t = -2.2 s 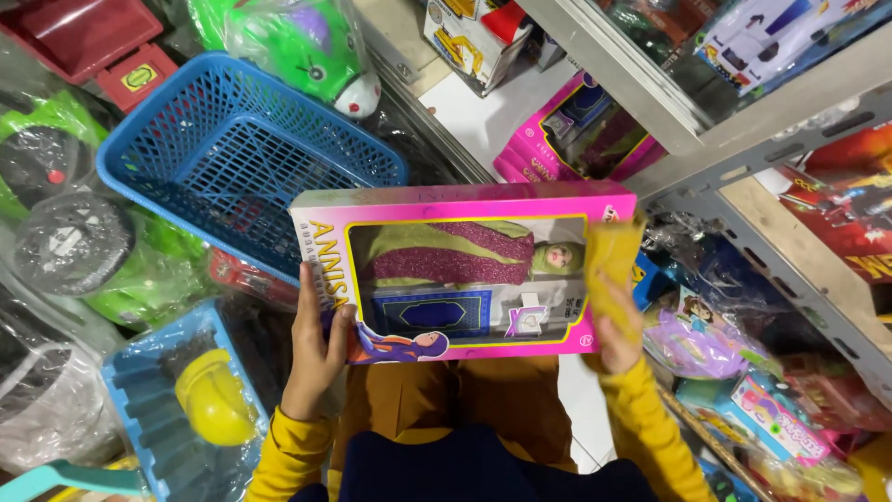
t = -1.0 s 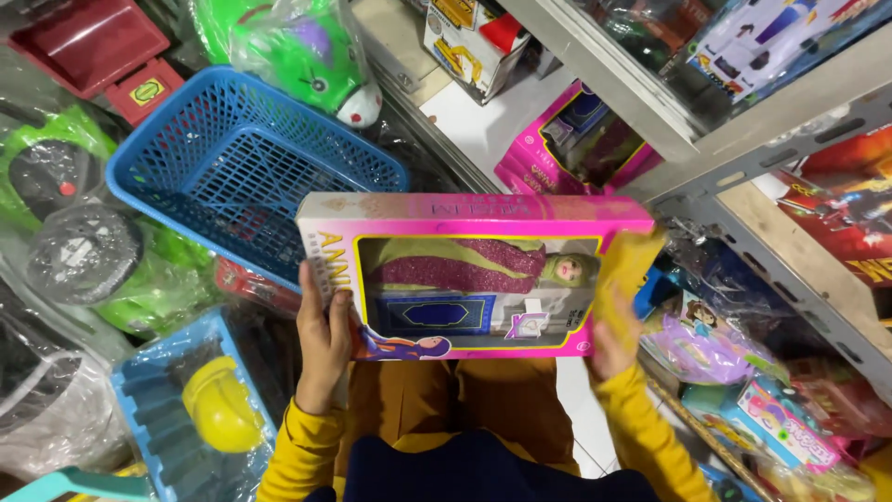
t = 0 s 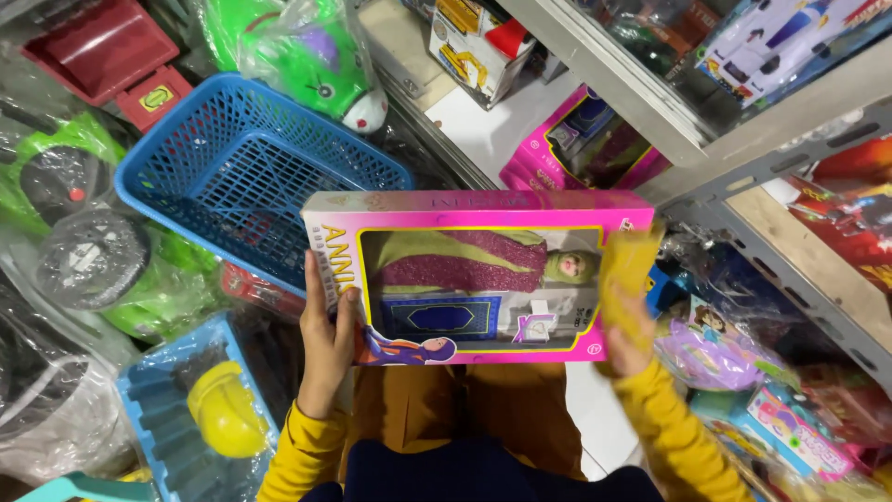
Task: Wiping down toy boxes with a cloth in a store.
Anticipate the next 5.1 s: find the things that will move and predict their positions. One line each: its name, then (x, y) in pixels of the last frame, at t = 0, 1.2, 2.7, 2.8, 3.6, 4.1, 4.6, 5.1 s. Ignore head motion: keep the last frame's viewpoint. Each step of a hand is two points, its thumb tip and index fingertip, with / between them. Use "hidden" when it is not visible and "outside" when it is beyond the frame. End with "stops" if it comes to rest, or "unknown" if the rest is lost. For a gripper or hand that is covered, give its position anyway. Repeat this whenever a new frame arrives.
pink doll box: (474, 279) (470, 271) (473, 271) (480, 269) (487, 260) (548, 226) (553, 220) (563, 232)
yellow cloth: (627, 282) (628, 279) (624, 296) (647, 253) (661, 286) (772, 120) (642, 270) (712, 248)
left hand: (351, 291)/(309, 252) (347, 289)/(304, 251) (351, 282)/(307, 244) (353, 282)/(309, 244) (351, 292)/(300, 259) (420, 302)/(397, 254) (433, 306)/(408, 256) (433, 318)/(409, 272)
right hand: (611, 330)/(609, 293) (615, 330)/(614, 292) (606, 339)/(615, 297) (621, 309)/(630, 263) (648, 335)/(650, 308) (752, 236)/(771, 189) (592, 315)/(638, 262) (657, 302)/(735, 232)

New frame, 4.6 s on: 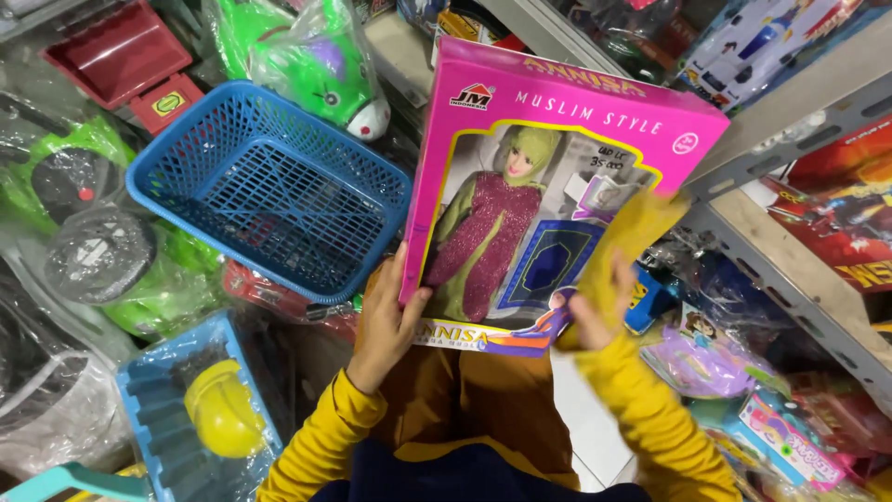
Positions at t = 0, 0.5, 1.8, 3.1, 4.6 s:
pink doll box: (537, 206) (546, 219) (508, 211) (496, 206) (504, 204)
yellow cloth: (622, 258) (679, 228) (611, 231) (564, 315) (643, 171)
left hand: (426, 288)/(403, 239) (426, 301)/(404, 255) (416, 298)/(393, 257) (408, 289)/(385, 249) (414, 293)/(390, 257)
right hand: (576, 301)/(618, 252) (631, 278)/(700, 216) (579, 279)/(607, 232) (545, 356)/(559, 319) (600, 241)/(625, 182)

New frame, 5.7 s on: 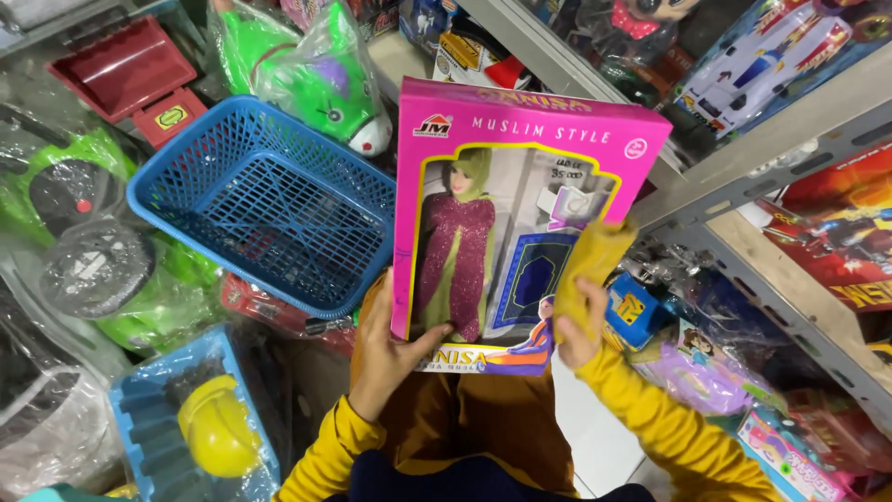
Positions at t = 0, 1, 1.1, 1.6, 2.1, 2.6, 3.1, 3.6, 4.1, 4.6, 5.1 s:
pink doll box: (509, 227) (505, 232) (506, 227) (448, 179) (464, 258) (475, 283) (470, 294) (463, 294) (462, 292) (468, 288) (467, 287)
yellow cloth: (590, 276) (618, 228) (627, 216) (636, 274) (606, 244) (607, 309) (605, 317) (603, 311) (600, 310) (599, 308) (603, 303)
left hand: (447, 328)/(400, 269) (448, 328)/(401, 271) (446, 325)/(394, 266) (414, 313)/(334, 263) (361, 287)/(326, 246) (362, 311)/(323, 268) (362, 327)/(327, 289) (355, 321)/(318, 287) (355, 317)/(320, 283) (363, 316)/(328, 278) (364, 316)/(329, 279)
right hand: (566, 320)/(578, 282) (586, 289)/(606, 243) (582, 285)/(603, 242) (631, 332)/(630, 303) (648, 287)/(620, 271) (583, 346)/(618, 301) (591, 354)/(601, 318) (580, 354)/(588, 320) (580, 346)/(593, 309) (586, 343)/(598, 303) (595, 343)/(602, 304)

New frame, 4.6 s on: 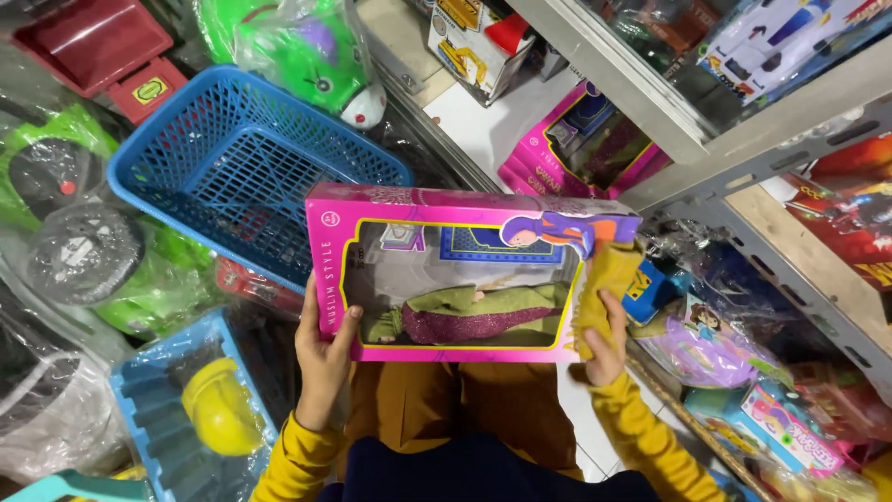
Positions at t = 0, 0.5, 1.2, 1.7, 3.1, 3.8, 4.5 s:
pink doll box: (467, 275) (466, 274) (463, 275) (471, 284) (531, 223) (513, 212) (515, 220)
yellow cloth: (608, 290) (612, 285) (603, 302) (605, 326) (700, 182) (556, 331) (651, 205)
left hand: (355, 309)/(314, 270) (355, 310)/(316, 271) (353, 308)/(313, 270) (356, 309)/(314, 271) (423, 314)/(403, 275) (409, 306)/(387, 269) (413, 321)/(393, 286)
right hand: (593, 328)/(606, 285) (602, 328)/(610, 285) (593, 342)/(604, 300) (595, 368)/(598, 327) (647, 251)/(746, 172) (534, 370)/(579, 322) (605, 276)/(684, 196)

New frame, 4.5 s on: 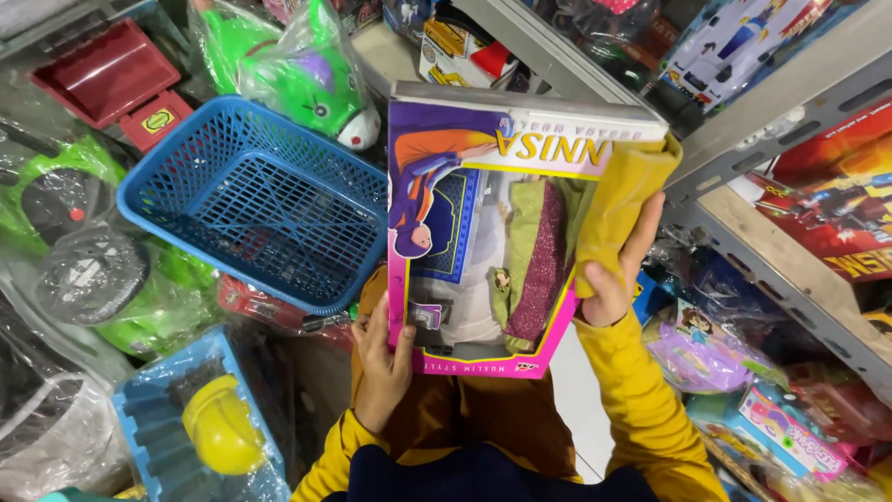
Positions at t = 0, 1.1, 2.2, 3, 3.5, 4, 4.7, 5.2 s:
pink doll box: (502, 230) (517, 235) (496, 231) (498, 228) (483, 229) (483, 230) (492, 312) (539, 319)
yellow cloth: (620, 209) (572, 304) (598, 234) (554, 344) (554, 313) (575, 254) (581, 160) (587, 212)
left hand: (409, 327)/(391, 295) (415, 325)/(394, 293) (412, 327)/(394, 299) (412, 323)/(392, 291) (405, 327)/(386, 296) (404, 329)/(382, 297) (423, 303)/(425, 259) (462, 279)/(462, 236)
right hand: (583, 275)/(651, 201) (545, 346)/(587, 309) (571, 289)/(626, 223) (532, 384)/(570, 340) (536, 355)/(575, 300) (550, 302)/(596, 246) (581, 195)/(588, 145) (598, 222)/(584, 195)

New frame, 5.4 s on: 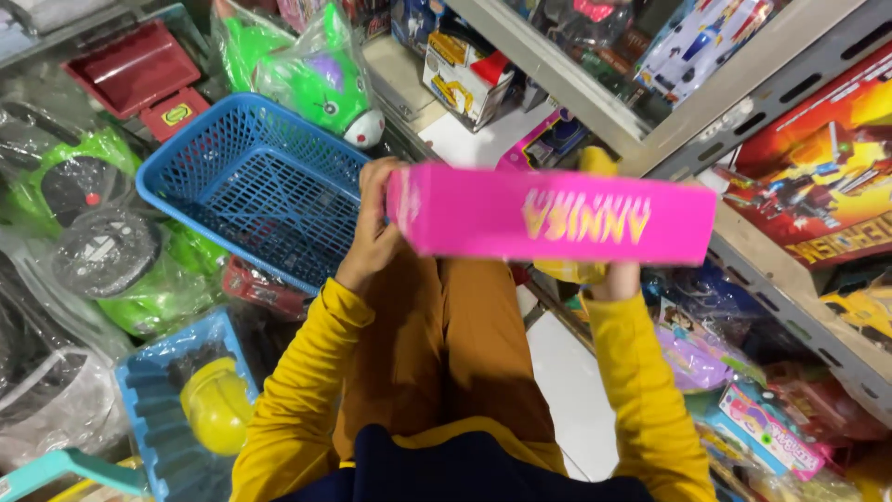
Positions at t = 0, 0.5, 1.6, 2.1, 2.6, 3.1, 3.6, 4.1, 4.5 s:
pink doll box: (544, 216) (506, 167) (473, 212) (464, 214) (468, 199) (466, 207) (463, 205) (463, 218) (460, 199)
yellow cloth: (592, 209) (500, 234) (451, 210) (480, 132) (454, 259) (520, 230) (443, 214) (488, 132) (477, 244)
left hand: (420, 213)/(407, 167) (393, 227)/(386, 188) (374, 275)/(384, 248) (356, 280)/(371, 239) (343, 289)/(367, 228) (353, 273)/(366, 229) (351, 270)/(376, 233) (350, 288)/(374, 233) (341, 294)/(366, 226)
right hand: (625, 216)/(608, 190) (459, 289)/(457, 249) (425, 263)/(412, 213) (409, 214)/(404, 159) (435, 301)/(427, 261) (460, 293)/(470, 242) (437, 242)/(431, 193) (414, 211)/(404, 160) (433, 305)/(441, 267)

